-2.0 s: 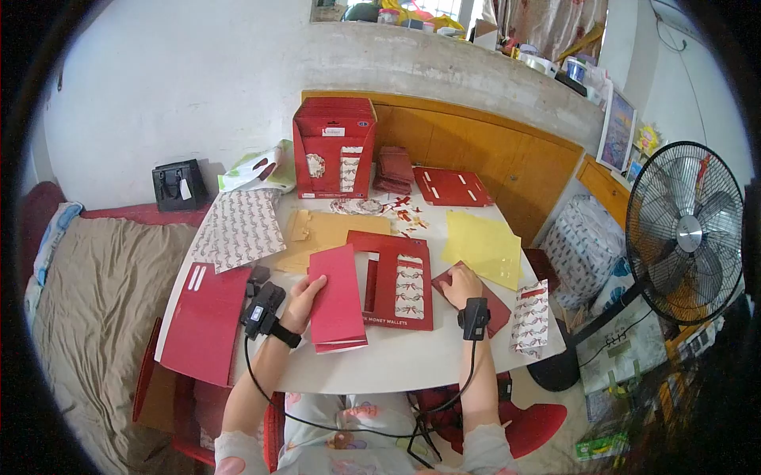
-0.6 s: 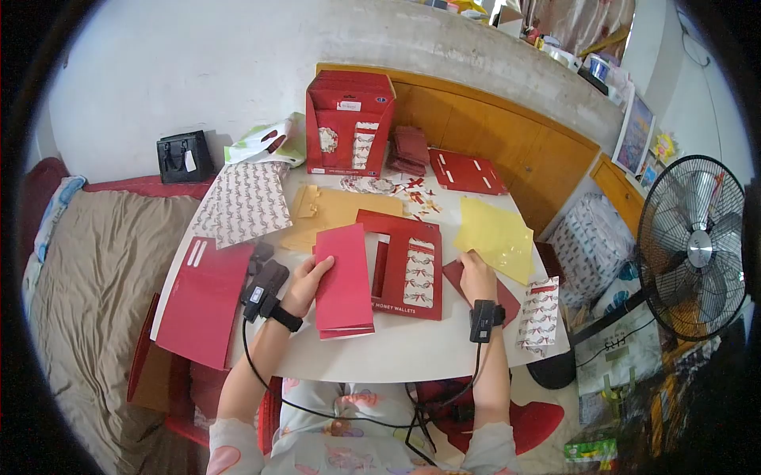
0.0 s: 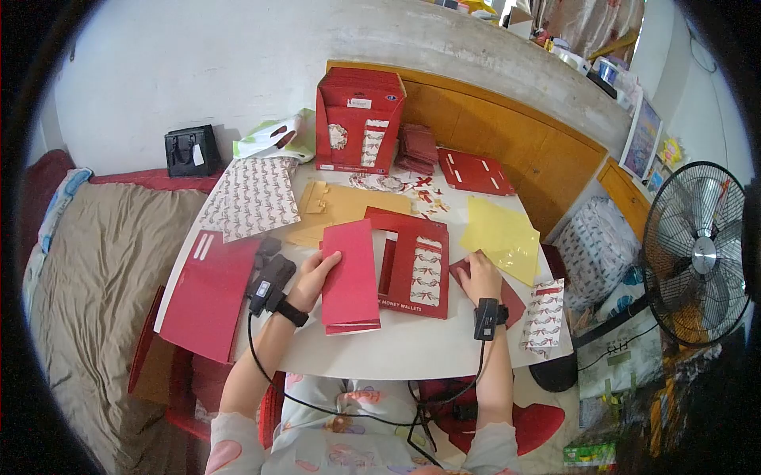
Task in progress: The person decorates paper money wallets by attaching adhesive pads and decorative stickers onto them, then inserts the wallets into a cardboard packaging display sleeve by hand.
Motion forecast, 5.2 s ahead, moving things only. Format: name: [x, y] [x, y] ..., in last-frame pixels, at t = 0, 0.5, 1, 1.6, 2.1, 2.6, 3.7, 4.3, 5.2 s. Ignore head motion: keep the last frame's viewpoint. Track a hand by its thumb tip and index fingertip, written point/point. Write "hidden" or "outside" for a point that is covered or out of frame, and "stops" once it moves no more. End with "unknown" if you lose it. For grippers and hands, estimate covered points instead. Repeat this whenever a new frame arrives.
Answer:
stack of red money wallets: [350, 275] [350, 276] [350, 276] [348, 274] [347, 273] [346, 272] [364, 288] stops
dull red envelopes: [498, 293] [498, 293] [498, 293] [496, 293] [494, 288] [418, 283] hidden hidden hidden
right hand: [460, 270]/[469, 262] [458, 269]/[466, 268] [459, 269]/[467, 268] [466, 269]/[468, 268] [485, 257]/[488, 258] [445, 238]/[448, 236] [399, 254]/[402, 229] [364, 292]/[375, 268] [372, 295]/[380, 276]

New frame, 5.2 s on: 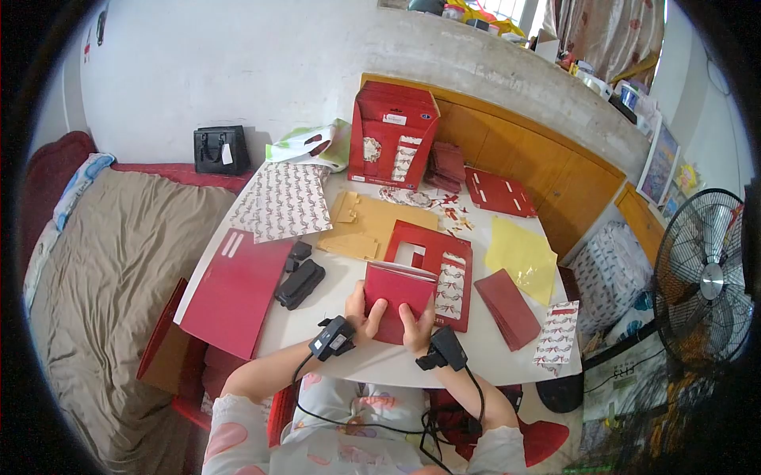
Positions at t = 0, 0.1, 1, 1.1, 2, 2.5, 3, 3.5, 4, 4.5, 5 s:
stack of red money wallets: [397, 299] [397, 299] [382, 289] [384, 290] [382, 288] [383, 290] [382, 289] [382, 291] [381, 290] [379, 285] [377, 281]
left hand: [385, 300]/[378, 285] [386, 297]/[378, 285] [378, 274]/[383, 274] [379, 272]/[383, 272] [378, 273]/[380, 275] [379, 278]/[380, 274] [376, 274]/[379, 274] [381, 279]/[381, 276] [379, 278]/[378, 277] [374, 269]/[376, 269] [370, 266]/[373, 267]
right hand: [402, 304]/[410, 286] [403, 302]/[410, 285] [418, 284]/[422, 285] [422, 282]/[427, 283] [414, 294]/[420, 277] [416, 294]/[421, 276] [416, 295]/[420, 277] [421, 296]/[424, 283] [431, 297]/[432, 282] [435, 288]/[448, 274] [463, 278]/[484, 274]

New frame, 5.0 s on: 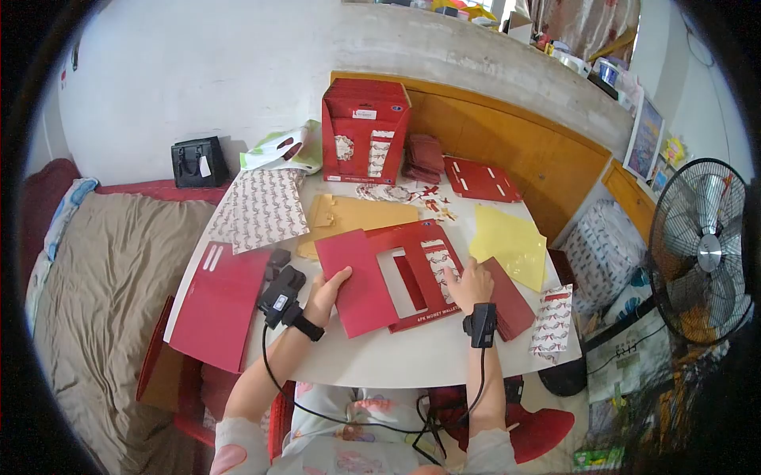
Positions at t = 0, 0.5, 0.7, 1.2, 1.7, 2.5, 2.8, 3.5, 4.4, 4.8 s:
stack of red money wallets: [357, 283] [358, 282] [355, 279] [353, 278] [348, 282] [324, 270] [336, 276] [344, 273] stops
red cardboard window sleeve: [416, 274] [411, 266] [416, 259] [478, 261] stops
tan adhesive pad sheet: [358, 223] [358, 223] [358, 223] [358, 223] [358, 223] [361, 230] [361, 235] stops
left hand: [348, 268]/[352, 268] [349, 268]/[357, 268] [343, 264]/[351, 263] [341, 264]/[347, 264] [338, 269]/[342, 270] [313, 257]/[314, 256] [327, 259]/[327, 261] [337, 260]/[335, 254] stops
right hand: [448, 271]/[469, 265] [452, 264]/[461, 257] [459, 259]/[463, 255] [516, 271]/[525, 265] [416, 268]/[415, 260] [390, 275]/[390, 249] [401, 273]/[392, 257] [372, 258]/[372, 254] stops

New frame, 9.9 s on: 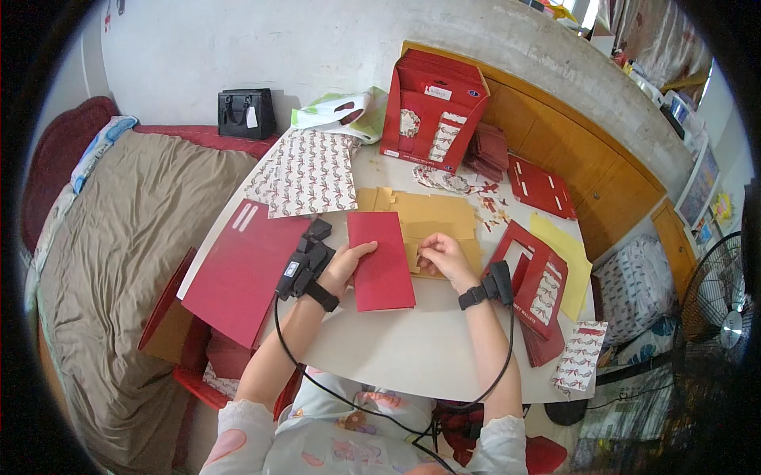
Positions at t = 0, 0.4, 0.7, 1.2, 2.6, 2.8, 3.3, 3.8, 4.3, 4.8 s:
stack of red money wallets: [380, 261] [380, 261] [380, 261] [381, 262] [416, 318] stops
small adhesive pad: hidden hidden hidden [420, 255] [430, 285] [423, 286] stops
left hand: [374, 244]/[378, 248] [373, 242]/[375, 243] [375, 244]/[378, 248] [374, 244]/[377, 245] [419, 298]/[423, 289] [414, 294]/[419, 287] [415, 292]/[420, 286] [416, 294]/[420, 288] stops
right hand: [421, 249]/[422, 247] [422, 252]/[422, 251] [421, 255]/[423, 252] [423, 257]/[426, 254] [436, 290]/[442, 286] [431, 294]/[436, 287] [431, 295]/[434, 290] [431, 296]/[434, 290] [431, 295]/[436, 290] [449, 284]/[452, 281]

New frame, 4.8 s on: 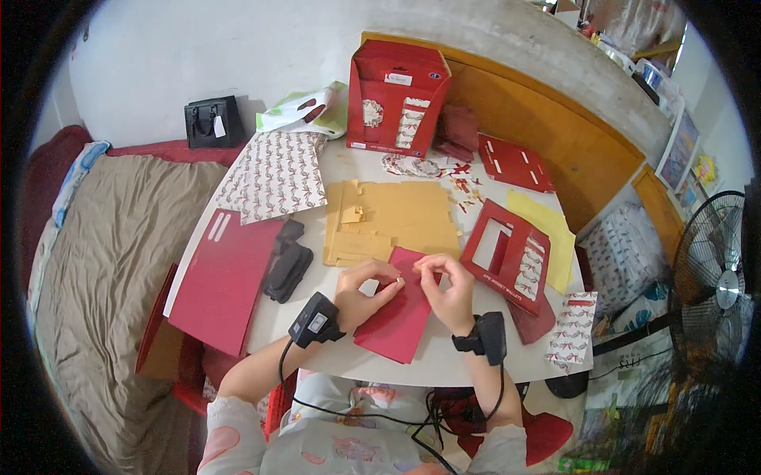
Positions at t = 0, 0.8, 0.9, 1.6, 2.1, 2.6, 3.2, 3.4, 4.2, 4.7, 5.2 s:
stack of red money wallets: [398, 308] [398, 308] [398, 308] [398, 308] [398, 308] [398, 308] [406, 313] [406, 311] [417, 287] [403, 301] [402, 301]
small adhesive pad: [401, 279] [405, 287] [404, 286] [404, 286] [400, 278] [398, 275] [411, 275] [418, 271] [418, 290] [414, 277] [410, 288]
left hand: [397, 287]/[397, 278] [400, 289]/[400, 287] [400, 288]/[400, 286] [398, 286]/[399, 283] [392, 273]/[396, 275] [393, 273]/[395, 276] [396, 296]/[382, 267] [399, 298]/[394, 270] [403, 294]/[400, 262] [396, 277]/[403, 267] [394, 280]/[400, 271]
right hand: [425, 270]/[427, 267] [467, 212]/[468, 212] [469, 211]/[469, 212] [468, 211]/[473, 211] [422, 263]/[427, 254] [406, 278]/[411, 275] [411, 275]/[414, 279] [417, 274]/[419, 276] [418, 294]/[424, 291] [419, 282]/[419, 281] [415, 290]/[421, 292]

